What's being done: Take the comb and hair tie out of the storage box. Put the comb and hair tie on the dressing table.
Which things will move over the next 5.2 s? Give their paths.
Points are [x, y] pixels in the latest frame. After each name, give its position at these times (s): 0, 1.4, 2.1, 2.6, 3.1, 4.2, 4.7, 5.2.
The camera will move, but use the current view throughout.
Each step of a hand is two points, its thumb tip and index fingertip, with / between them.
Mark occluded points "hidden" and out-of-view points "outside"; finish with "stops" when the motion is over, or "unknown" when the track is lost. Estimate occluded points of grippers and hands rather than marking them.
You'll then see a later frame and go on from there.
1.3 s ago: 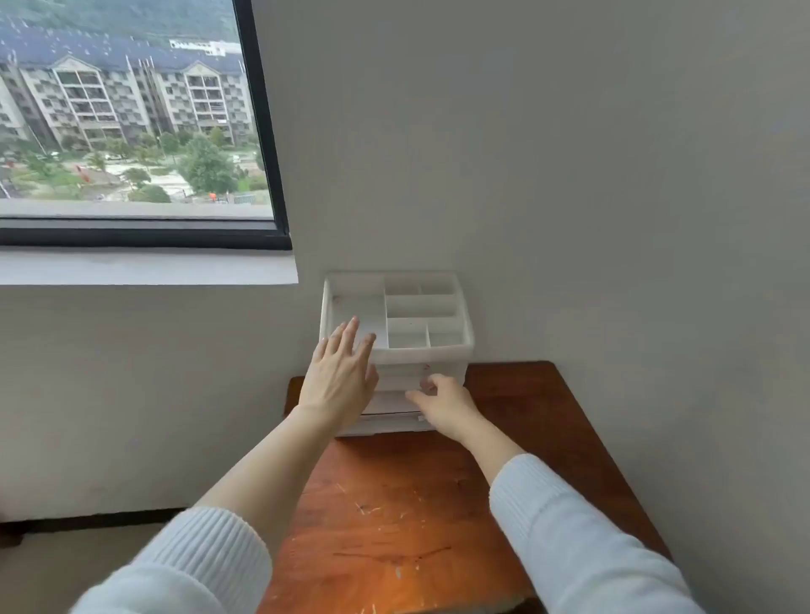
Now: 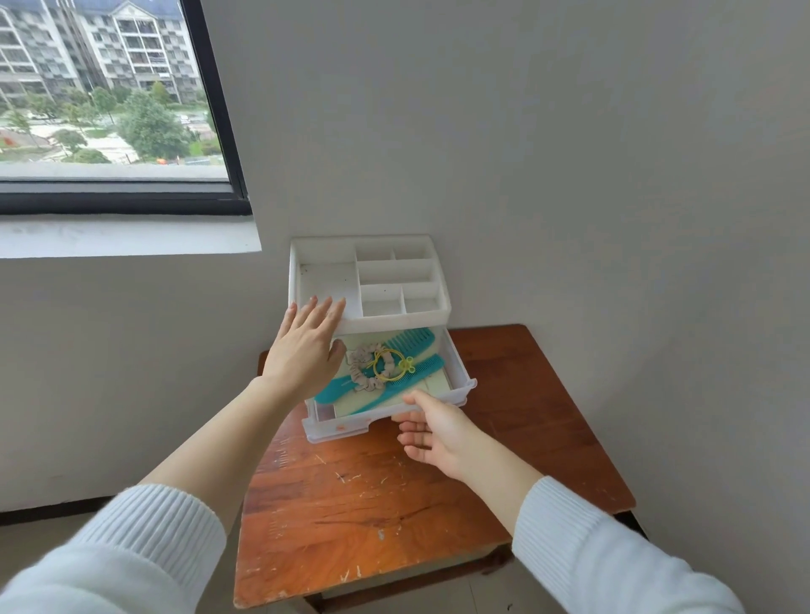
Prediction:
teal combs: [380, 370] [391, 357] [381, 347] outside hidden hidden hidden hidden
gray and yellow hair ties: [377, 366] [419, 323] [398, 305] [158, 508] hidden hidden hidden hidden
left hand: [341, 335]/[341, 294] [364, 386]/[360, 367] [358, 371]/[349, 370] outside unknown
right hand: [402, 398]/[392, 418] [429, 316]/[430, 321] [405, 299]/[409, 301] [154, 499]/[173, 498] unknown

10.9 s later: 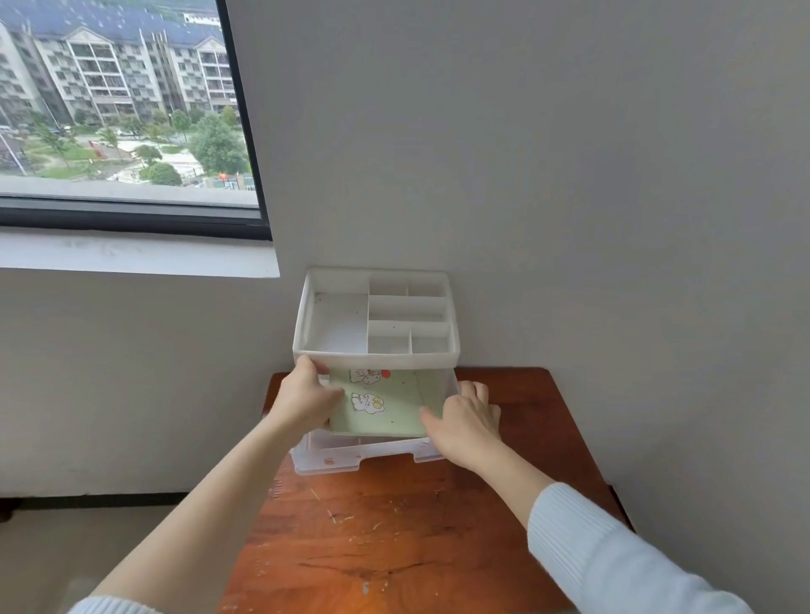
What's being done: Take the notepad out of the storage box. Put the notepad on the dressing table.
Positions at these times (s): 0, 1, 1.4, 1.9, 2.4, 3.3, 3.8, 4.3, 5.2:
translucent plastic drawer: [377, 437] [380, 413] [376, 378] [375, 379] [375, 379] hidden hidden hidden hidden
light green notepad: [386, 400] [390, 470] [380, 421] [361, 431] outside hidden hidden hidden hidden
left hand: [334, 390]/[329, 373] [336, 475]/[342, 455] [332, 426]/[339, 407] [309, 441]/[314, 423] outside unknown
right hand: [425, 403]/[443, 412] [445, 474]/[432, 451] [435, 429]/[419, 406] [413, 422]/[396, 405] outside unknown

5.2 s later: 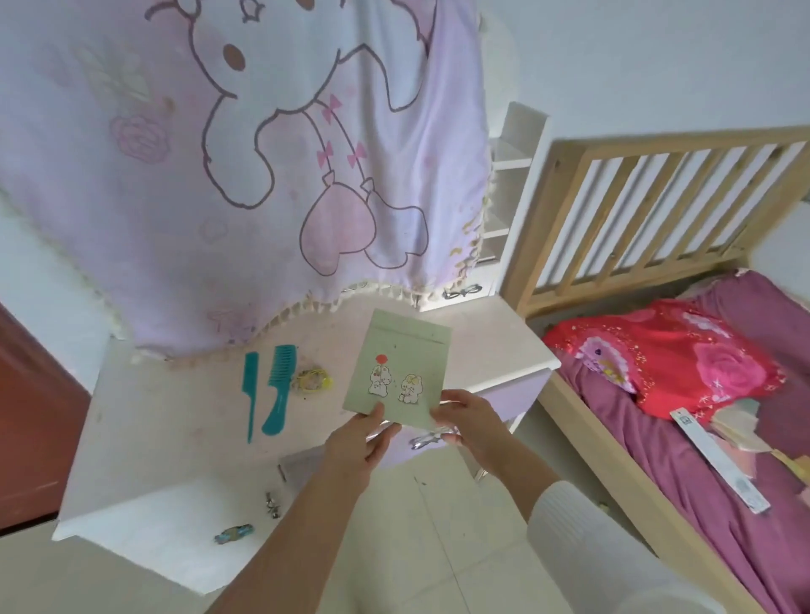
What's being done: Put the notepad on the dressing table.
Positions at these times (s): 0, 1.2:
light green notepad: [399, 368] [377, 348]
left hand: [385, 407]/[385, 405] [359, 380]/[356, 387]
right hand: [433, 415]/[431, 401] [417, 365]/[417, 364]

